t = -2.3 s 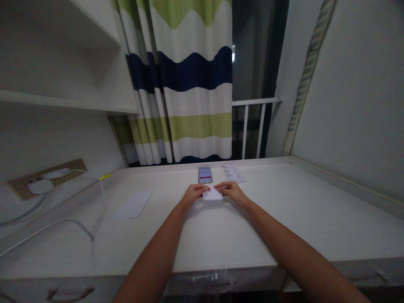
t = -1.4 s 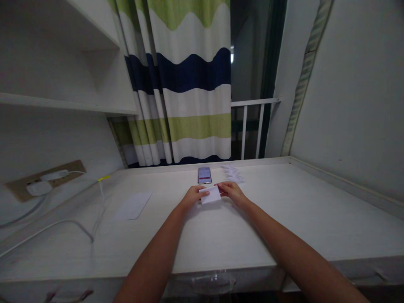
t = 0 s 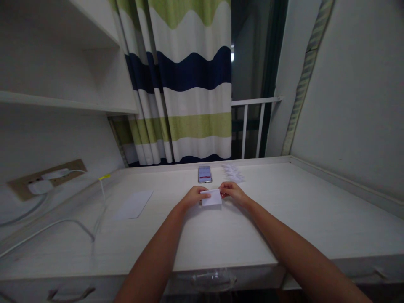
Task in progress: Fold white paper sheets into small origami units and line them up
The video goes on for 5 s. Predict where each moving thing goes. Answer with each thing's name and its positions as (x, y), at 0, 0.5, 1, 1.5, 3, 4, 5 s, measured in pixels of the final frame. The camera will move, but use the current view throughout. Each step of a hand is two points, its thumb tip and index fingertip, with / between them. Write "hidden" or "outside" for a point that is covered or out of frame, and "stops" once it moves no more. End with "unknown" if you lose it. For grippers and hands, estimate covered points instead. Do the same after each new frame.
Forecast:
left hand: (212, 197)/(209, 198) (211, 195)/(210, 197) (212, 193)/(211, 196) (212, 193)/(211, 195) (213, 192)/(212, 196) (215, 192)/(215, 197) (209, 190)/(210, 185)

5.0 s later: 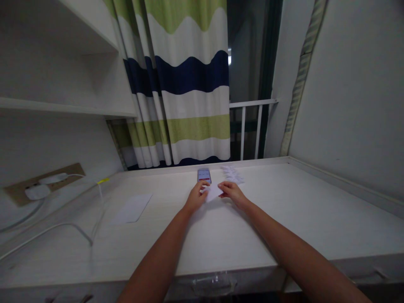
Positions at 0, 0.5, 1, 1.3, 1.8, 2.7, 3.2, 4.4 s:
folded white paper: (213, 192) (211, 192) (212, 192) (212, 198) (211, 196) (211, 197) (209, 198) (205, 198)
left hand: (208, 192)/(210, 187) (218, 196)/(212, 191) (215, 195)/(212, 191) (211, 193)/(211, 187) (211, 191)/(209, 188) (208, 188)/(207, 190) (207, 188)/(206, 189) (205, 186)/(205, 186)
right hand: (217, 186)/(218, 189) (215, 189)/(215, 190) (215, 193)/(215, 190) (216, 194)/(214, 189) (214, 192)/(215, 190) (213, 191)/(213, 189) (213, 189)/(211, 187) (214, 196)/(205, 191)

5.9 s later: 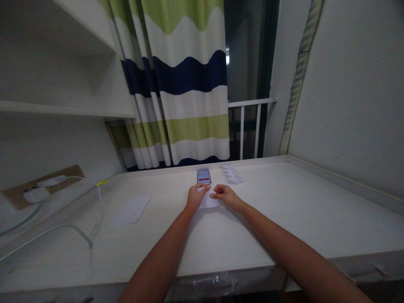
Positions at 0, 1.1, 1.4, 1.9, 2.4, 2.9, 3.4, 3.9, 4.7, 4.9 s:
folded white paper: (208, 199) (212, 193) (211, 193) (213, 195) (212, 193) (209, 190) (207, 189) (206, 188) (214, 196) (215, 196)
left hand: (210, 187)/(209, 188) (215, 193)/(212, 187) (214, 194)/(212, 188) (215, 196)/(212, 188) (213, 195)/(210, 186) (209, 191)/(206, 183) (207, 190)/(204, 182) (206, 188)/(202, 181) (213, 194)/(210, 186) (212, 192)/(212, 184)
right hand: (210, 196)/(215, 194) (213, 191)/(217, 190) (213, 190)/(215, 191) (215, 186)/(215, 188) stops

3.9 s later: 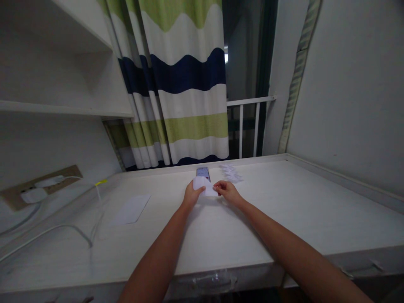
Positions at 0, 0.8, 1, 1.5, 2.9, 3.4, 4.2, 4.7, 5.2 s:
folded white paper: (205, 187) (213, 194) (214, 195) (214, 198) (213, 201) (214, 203) stops
left hand: (205, 187)/(201, 180) (212, 193)/(210, 185) (211, 191)/(211, 183) (211, 189)/(213, 185) (214, 194)/(215, 199) (214, 194)/(214, 201) (216, 198)/(213, 204) stops

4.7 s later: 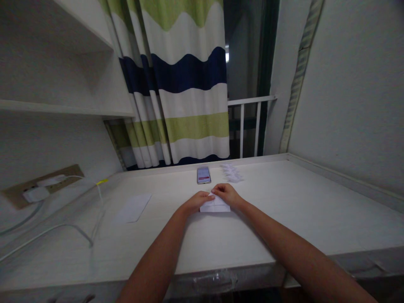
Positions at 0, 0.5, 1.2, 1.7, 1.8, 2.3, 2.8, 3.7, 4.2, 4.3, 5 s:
folded white paper: (216, 204) (216, 204) (216, 203) (216, 202) (216, 202) (217, 198) (217, 197) (215, 194) (208, 189) stops
left hand: (217, 198)/(215, 203) (217, 199)/(215, 204) (216, 197)/(214, 203) (216, 193)/(214, 202) (215, 193)/(213, 202) (213, 192)/(213, 200) (213, 191)/(215, 197) (213, 195)/(216, 192) (205, 188)/(207, 185) stops
right hand: (211, 191)/(213, 195) (212, 190)/(218, 194) (210, 192)/(213, 194) (212, 190)/(213, 193) (212, 190)/(213, 193) (215, 187)/(216, 190) (216, 186)/(216, 189) (215, 185)/(213, 187) (213, 192)/(211, 185) stops

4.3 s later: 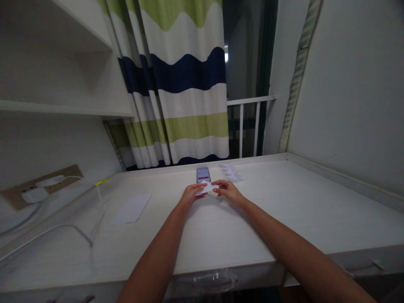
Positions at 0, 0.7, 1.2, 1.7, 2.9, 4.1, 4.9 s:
right hand: (213, 190)/(211, 185) (213, 191)/(211, 183) (216, 191)/(213, 184) (213, 196)/(212, 190) (215, 184)/(215, 189) (214, 187)/(216, 190) (214, 187)/(220, 184)

